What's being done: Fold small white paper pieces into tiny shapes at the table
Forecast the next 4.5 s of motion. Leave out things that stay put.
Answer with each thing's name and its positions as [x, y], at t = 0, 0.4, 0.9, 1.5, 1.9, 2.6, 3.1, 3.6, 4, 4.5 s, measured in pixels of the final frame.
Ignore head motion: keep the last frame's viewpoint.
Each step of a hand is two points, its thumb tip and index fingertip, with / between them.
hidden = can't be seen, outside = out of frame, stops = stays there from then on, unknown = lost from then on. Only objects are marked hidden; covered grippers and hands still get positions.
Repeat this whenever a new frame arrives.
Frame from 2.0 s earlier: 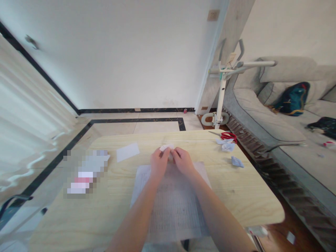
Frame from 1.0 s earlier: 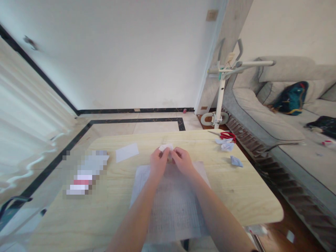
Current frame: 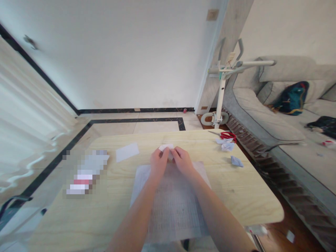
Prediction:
small folded white paper piece: [167, 148] [169, 152] [170, 156] [170, 157] [172, 159] [172, 158] [172, 158] [173, 158] [171, 156] [171, 153]
right hand: [172, 150]/[174, 158] [172, 151]/[174, 157] [173, 151]/[175, 156] [173, 151]/[175, 156] [173, 152]/[175, 156] [173, 152]/[174, 156] [174, 151]/[174, 154] [174, 151]/[174, 152] stops

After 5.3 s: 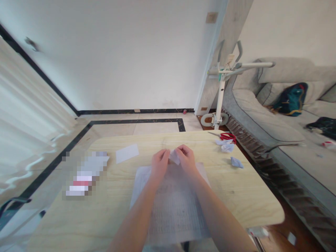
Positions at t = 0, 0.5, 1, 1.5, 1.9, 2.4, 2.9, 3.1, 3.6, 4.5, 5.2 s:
small folded white paper piece: [174, 156] [174, 158] [175, 156] [173, 153] [172, 151] stops
left hand: [169, 151]/[171, 159] [171, 152]/[172, 158] [172, 153]/[172, 162] [170, 151]/[172, 158] [169, 150]/[170, 161] [166, 149]/[170, 153] [169, 152]/[166, 143] [170, 153]/[169, 143] [171, 153]/[176, 156] [172, 154]/[175, 158] [173, 155]/[177, 161]

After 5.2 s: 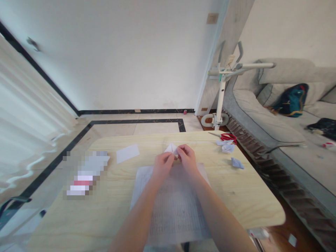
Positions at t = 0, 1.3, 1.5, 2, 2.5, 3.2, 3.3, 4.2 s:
left hand: [173, 156]/[177, 161] [174, 158]/[178, 165] [173, 157]/[175, 164] [170, 150]/[172, 151] [166, 149]/[169, 152] [167, 150]/[169, 153] stops
right hand: [178, 149]/[178, 151] [180, 147]/[180, 150] [184, 145]/[184, 148] [177, 149]/[177, 152] [170, 156]/[170, 147] stops

